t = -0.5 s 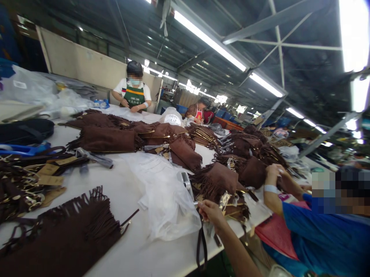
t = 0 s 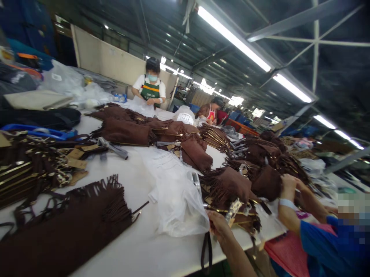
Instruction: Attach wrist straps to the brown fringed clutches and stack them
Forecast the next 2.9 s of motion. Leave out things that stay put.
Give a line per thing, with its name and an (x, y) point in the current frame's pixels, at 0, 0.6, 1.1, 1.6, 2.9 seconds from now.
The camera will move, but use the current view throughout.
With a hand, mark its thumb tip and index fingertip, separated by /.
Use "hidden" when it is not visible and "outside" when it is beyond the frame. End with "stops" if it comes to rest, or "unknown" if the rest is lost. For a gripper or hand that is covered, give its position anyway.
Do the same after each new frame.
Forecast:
right hand: (203, 209)/(203, 214) outside outside outside outside

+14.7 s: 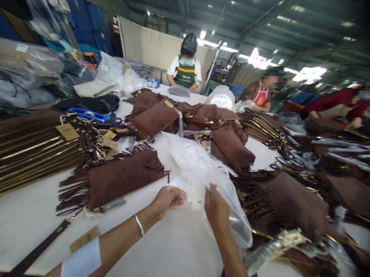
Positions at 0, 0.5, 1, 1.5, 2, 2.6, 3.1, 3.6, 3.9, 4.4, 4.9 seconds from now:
brown wrist strap: (42, 248) (42, 248) (42, 248) (42, 248) (42, 248) (42, 248) (42, 248) (29, 258) (35, 259) (26, 270) outside
narrow clear plastic sleeve: (182, 192) (117, 219) outside outside outside outside outside outside outside outside outside
white translucent plastic bag: (208, 181) (105, 164) stops
left hand: (184, 188)/(185, 194) (116, 203)/(120, 215) outside outside outside outside outside outside outside outside outside
right hand: (207, 190)/(206, 188) (145, 227)/(154, 202) outside outside outside outside outside outside outside outside outside

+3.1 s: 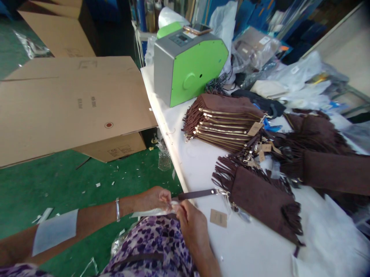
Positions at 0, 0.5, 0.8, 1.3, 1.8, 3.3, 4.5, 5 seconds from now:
brown wrist strap: (194, 195) (193, 189) (193, 191) (190, 193) (185, 193) (193, 203) (185, 225) (181, 224)
narrow clear plastic sleeve: (157, 211) (166, 201) (167, 198) (172, 194) (173, 193) (192, 206) (194, 227) (188, 226)
left hand: (172, 212)/(170, 209) (172, 200)/(168, 204) (172, 197)/(168, 202) (177, 193)/(172, 198) (176, 191)/(175, 195) (198, 204)/(193, 212) (221, 205)/(218, 212) (220, 205)/(214, 202)
right hand: (180, 205)/(180, 210) (193, 196)/(188, 187) (192, 194)/(188, 185) (195, 195)/(190, 191) (195, 195)/(191, 192) (217, 207)/(212, 201) (230, 219)/(223, 218) (219, 215)/(213, 216)

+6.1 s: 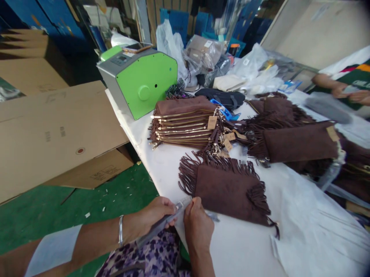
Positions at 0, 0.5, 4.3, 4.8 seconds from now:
brown wrist strap: (157, 227) (157, 232) hidden (148, 232)
narrow clear plastic sleeve: (157, 227) (157, 232) hidden (148, 232)
right hand: (194, 205)/(192, 208) (187, 213)/(182, 216) outside (176, 221)/(171, 219)

